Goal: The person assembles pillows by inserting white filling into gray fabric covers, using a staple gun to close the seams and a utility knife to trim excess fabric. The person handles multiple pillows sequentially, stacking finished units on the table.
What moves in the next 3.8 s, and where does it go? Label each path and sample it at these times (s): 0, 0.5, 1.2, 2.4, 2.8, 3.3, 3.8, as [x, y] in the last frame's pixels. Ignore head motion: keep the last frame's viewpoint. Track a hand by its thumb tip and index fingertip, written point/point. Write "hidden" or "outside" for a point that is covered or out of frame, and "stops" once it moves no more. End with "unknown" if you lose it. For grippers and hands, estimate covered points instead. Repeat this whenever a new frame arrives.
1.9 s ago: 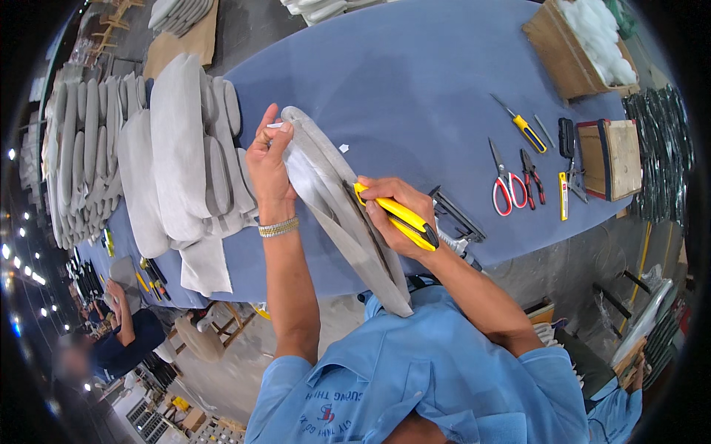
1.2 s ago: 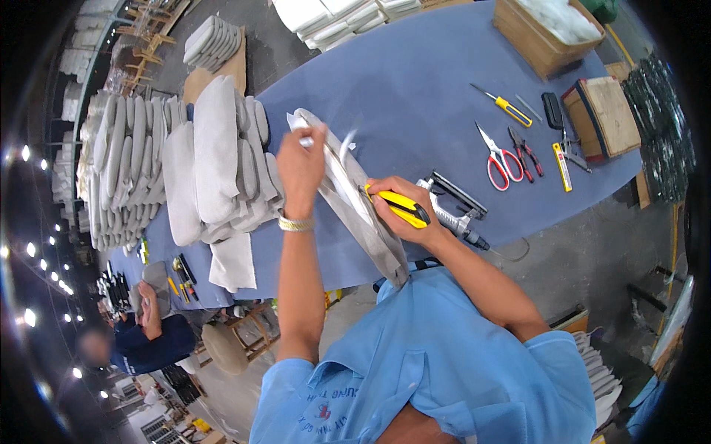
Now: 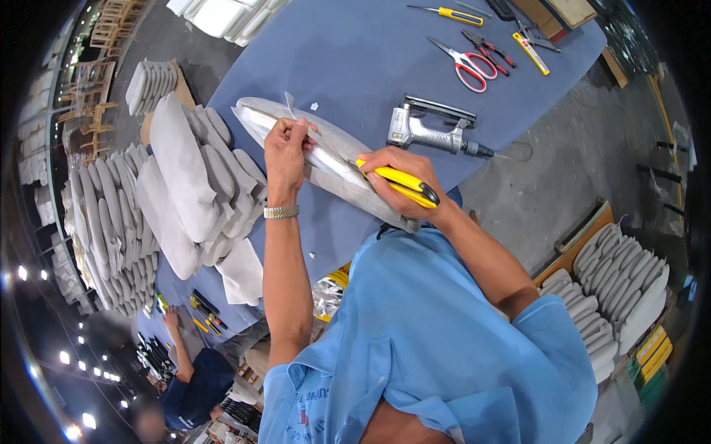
gray fabric-covered cushion: [328, 161] [329, 158] [318, 155] [320, 163] [318, 164] [319, 163] [308, 165]
yellow and black utility knife: [400, 183] [439, 229] [441, 232] [441, 232] [446, 238] [459, 245] [483, 74]
thin gray fabric strip: [295, 117] [302, 114] [357, 151] [363, 180] [349, 157] [345, 156] [344, 160]
left hand: [304, 118]/[307, 128] [298, 120]/[301, 129] [359, 172]/[341, 152] [356, 214]/[356, 207] [347, 167]/[349, 174] [339, 161]/[345, 168] [338, 159]/[342, 163]
right hand: [374, 176]/[368, 169] [410, 217]/[405, 207] [411, 222]/[405, 212] [409, 224]/[403, 212] [414, 229]/[408, 221] [427, 238]/[421, 230] [465, 93]/[464, 77]

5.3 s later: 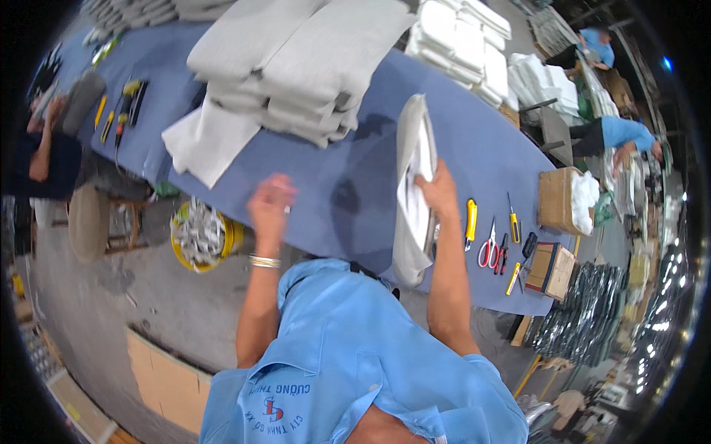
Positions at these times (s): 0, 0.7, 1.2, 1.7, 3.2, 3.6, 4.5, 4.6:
gray fabric-covered cushion: [414, 189] [450, 184] [416, 185] [428, 177] [408, 176] [404, 186] [401, 172] [386, 167]
left hand: [275, 184]/[279, 180] [453, 139]/[465, 125] [394, 149]/[411, 144] [419, 154]/[429, 138] [434, 119]/[421, 107] [441, 102]/[427, 98] [396, 138]/[404, 152] [381, 141]/[382, 149]
right hand: [416, 180]/[434, 162] [488, 205]/[479, 167] [464, 185]/[471, 146] [461, 183]/[467, 152] [444, 112]/[437, 109] [439, 134]/[438, 126] [402, 187]/[414, 173] [379, 205]/[396, 190]

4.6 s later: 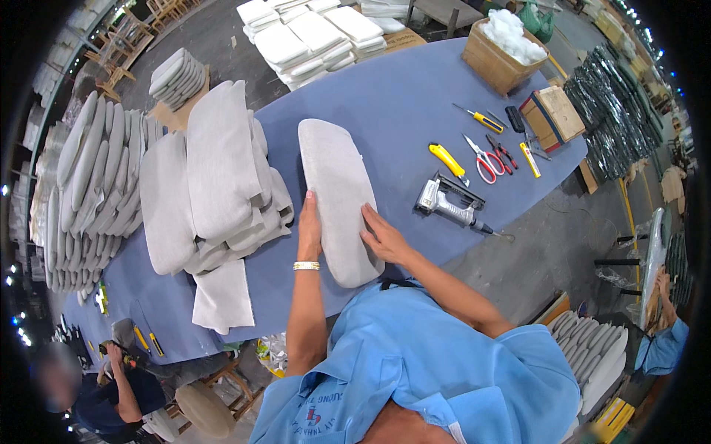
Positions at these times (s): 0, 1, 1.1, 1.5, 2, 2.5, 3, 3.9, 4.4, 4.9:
gray fabric-covered cushion: [339, 200] [342, 254] [342, 254] [346, 254] [341, 250] [303, 191] [283, 92] [319, 181] [338, 260] [354, 244]
left hand: [312, 191]/[325, 190] [316, 253]/[300, 239] [307, 270]/[287, 261] [276, 289]/[281, 292] [261, 295]/[276, 284] [204, 241]/[220, 230] [142, 154]/[169, 138] [200, 237]/[236, 235] [271, 307]/[275, 296] [293, 311]/[284, 295]
right hand: [363, 230]/[364, 205] [412, 251]/[408, 249] [419, 231]/[416, 225] [407, 207]/[411, 198] [406, 170]/[404, 176] [401, 104]/[395, 110] [427, 12]/[418, 18] [434, 71]/[412, 82] [395, 192]/[393, 187] [441, 194]/[437, 178]

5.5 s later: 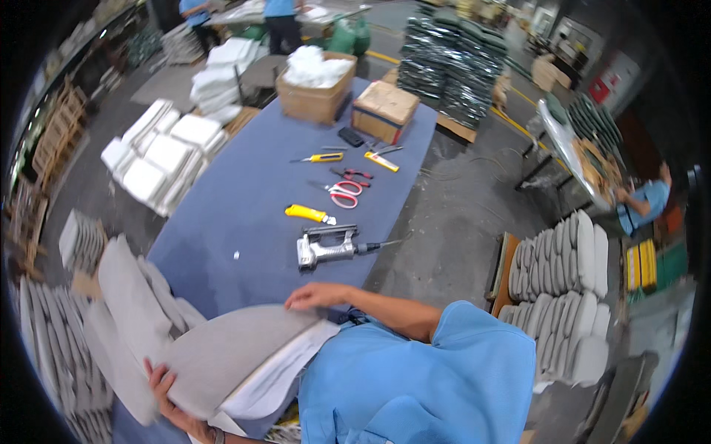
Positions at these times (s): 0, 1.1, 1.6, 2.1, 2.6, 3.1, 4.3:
gray fabric-covered cushion: [244, 357] [287, 340] [295, 333] [300, 329] [311, 322] [281, 330] [280, 349]
left hand: [177, 387]/[169, 376] [292, 316]/[278, 309] [275, 278]/[269, 272] [293, 270]/[283, 266] [291, 260]/[286, 260] [252, 296]/[256, 291] [313, 403]/[298, 408]
right hand: [294, 300]/[285, 301] [287, 309]/[287, 303] [295, 277]/[281, 253] [289, 262]/[290, 252] [291, 254]/[292, 243] [265, 257]/[267, 246] [306, 404]/[295, 407]

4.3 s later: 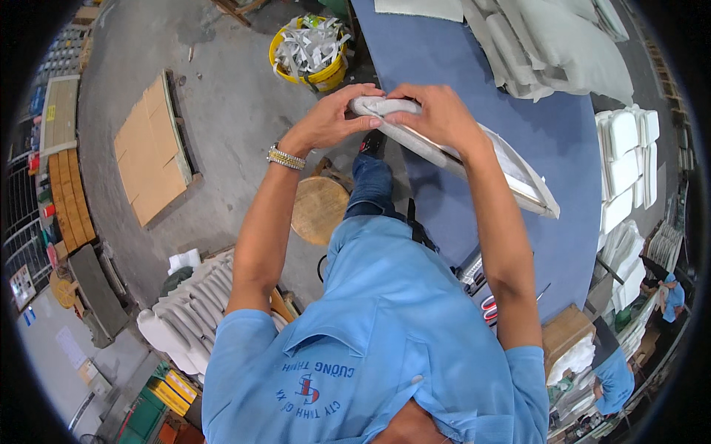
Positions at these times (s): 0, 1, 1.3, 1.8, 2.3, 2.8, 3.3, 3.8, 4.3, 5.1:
gray fabric-covered cushion: [472, 155] [461, 180] [459, 172] [466, 177] [460, 176] [461, 173] [456, 176] [448, 176] [476, 155] [500, 182]
left hand: [379, 123]/[380, 95] [342, 136]/[339, 119] [344, 122]/[334, 111] [338, 123]/[330, 117] [329, 130]/[324, 121] [335, 131]/[328, 121] [328, 138]/[325, 131] [333, 135]/[332, 123] [399, 126]/[405, 83] [434, 159]/[442, 112]
right hand: [389, 117]/[391, 99] [360, 144]/[361, 123] [357, 125]/[359, 109] [350, 121]/[348, 109] [342, 129]/[336, 115] [347, 127]/[342, 113] [339, 137]/[336, 123] [347, 135]/[343, 119] [429, 104]/[418, 88] [456, 140]/[446, 121]

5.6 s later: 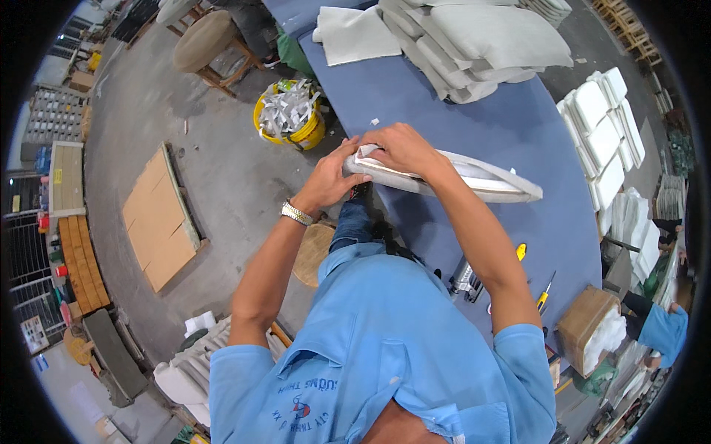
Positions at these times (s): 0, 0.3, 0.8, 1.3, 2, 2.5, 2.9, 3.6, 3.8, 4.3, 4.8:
gray fabric-covered cushion: [450, 178] [444, 169] [451, 186] [436, 149] [531, 22] [506, 20] stops
light gray cloth piece: [355, 36] [355, 36] [355, 36] [355, 36] [355, 36] [353, 27] [370, 43] [500, 225] [517, 308] [511, 341] [517, 337]
left hand: [370, 178]/[362, 143] [366, 190]/[357, 159] [404, 211]/[418, 180] [360, 119]/[375, 101] outside [381, 44]/[381, 20] [359, 45]/[370, 27] [502, 225]/[488, 230] [540, 297]/[515, 294] [523, 298]/[525, 286] [556, 289]/[559, 287]
right hand: [373, 154]/[362, 145] [370, 165]/[363, 159] [535, 172]/[535, 169] [512, 195]/[505, 197] [623, 172]/[631, 174] [574, 103]/[584, 109] [440, 178]/[442, 179] [472, 247]/[484, 248] [502, 314]/[504, 313] [497, 296]/[508, 292] [490, 356]/[504, 363]

